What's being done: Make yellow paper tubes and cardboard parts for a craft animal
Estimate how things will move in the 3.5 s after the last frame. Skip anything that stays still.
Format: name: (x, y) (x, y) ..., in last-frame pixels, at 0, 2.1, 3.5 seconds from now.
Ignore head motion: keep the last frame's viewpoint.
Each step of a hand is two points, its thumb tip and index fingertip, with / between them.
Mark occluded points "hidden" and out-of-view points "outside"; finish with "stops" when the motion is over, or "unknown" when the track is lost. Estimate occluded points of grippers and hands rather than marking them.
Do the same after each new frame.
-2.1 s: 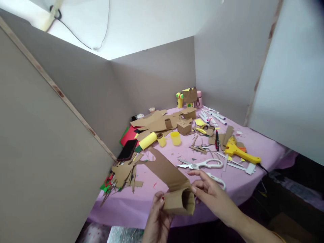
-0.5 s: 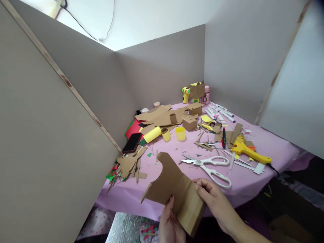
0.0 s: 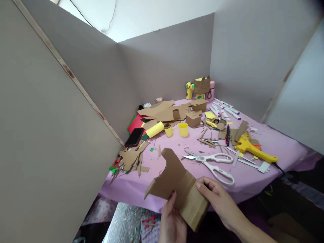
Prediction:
creased brown cardboard piece: (182, 189) (226, 212) (183, 183)
left hand: (173, 191)/(170, 182) (186, 206)/(193, 188) (174, 187)/(172, 179)
right hand: (195, 182)/(197, 192) (232, 199)/(228, 191) (198, 179)/(202, 187)

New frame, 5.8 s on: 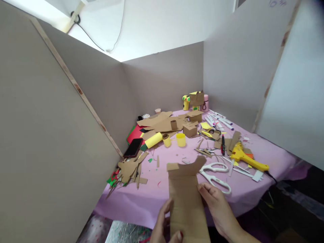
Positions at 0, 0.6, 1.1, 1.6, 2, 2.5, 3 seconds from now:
creased brown cardboard piece: (186, 202) (185, 194) (192, 190) (192, 189) (192, 189) (183, 188) (176, 185)
right hand: (196, 184)/(198, 197) (191, 184)/(192, 196) (193, 198)/(194, 202) unknown

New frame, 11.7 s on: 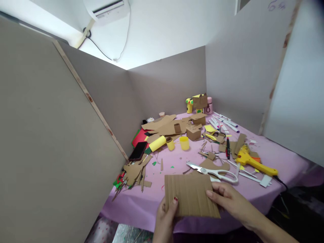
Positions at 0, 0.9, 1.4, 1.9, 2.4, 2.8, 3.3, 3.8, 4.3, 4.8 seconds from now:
creased brown cardboard piece: (191, 196) (192, 209) (187, 209) (187, 209) (188, 215) (187, 216) (190, 215) (188, 212) (184, 185) (173, 169)
left hand: (178, 198)/(179, 195) (184, 201)/(183, 191) (191, 211)/(181, 195) (189, 207)/(183, 195) (181, 200)/(178, 194) (178, 203)/(171, 192) (182, 208)/(177, 196) (195, 219)/(181, 198) (188, 190)/(176, 172) (178, 170)/(173, 161)

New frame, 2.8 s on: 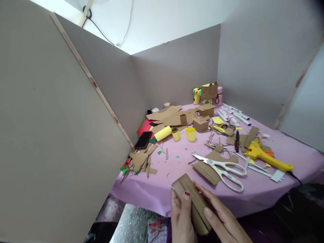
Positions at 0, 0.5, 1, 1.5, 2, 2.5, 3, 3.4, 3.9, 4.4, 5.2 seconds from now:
creased brown cardboard piece: (192, 202) (195, 202) (194, 199) (189, 174) (178, 159) (179, 158) (179, 162) stops
short wide yellow paper tube: (191, 134) (191, 134) (191, 134) (191, 134) (191, 134) (182, 141) (179, 150) stops
left hand: (183, 191)/(176, 180) (188, 195)/(182, 184) (203, 207)/(187, 186) (193, 179)/(181, 162) (183, 159)/(178, 151) (184, 161)/(179, 151) (185, 161)/(180, 151) (185, 162)/(169, 149) stops
right hand: (205, 208)/(195, 187) (207, 207)/(198, 187) (212, 203)/(202, 183) (200, 187)/(198, 164) (192, 136)/(191, 130) (187, 136)/(188, 140) (181, 147)/(183, 152) (177, 150)/(179, 155) (175, 148)/(178, 157) (174, 150)/(179, 158) (176, 151)/(183, 157)

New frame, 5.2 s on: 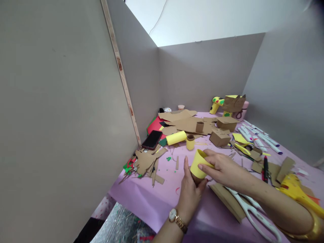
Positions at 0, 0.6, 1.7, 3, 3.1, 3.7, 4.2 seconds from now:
short wide yellow paper tube: (200, 165) (202, 166) (201, 164) (206, 163) (205, 165) (198, 167) (200, 173)
left hand: (206, 180)/(185, 157) (206, 181)/(199, 166) (208, 182)/(191, 159) (208, 182)/(200, 163) (208, 182)/(201, 166) (204, 180)/(192, 161) (202, 178)/(199, 169)
right hand: (199, 164)/(207, 175) (200, 164)/(208, 175) (200, 162)/(208, 173) (207, 161)/(211, 173) (204, 164)/(209, 175) (199, 172)/(204, 177) (203, 179)/(202, 181)

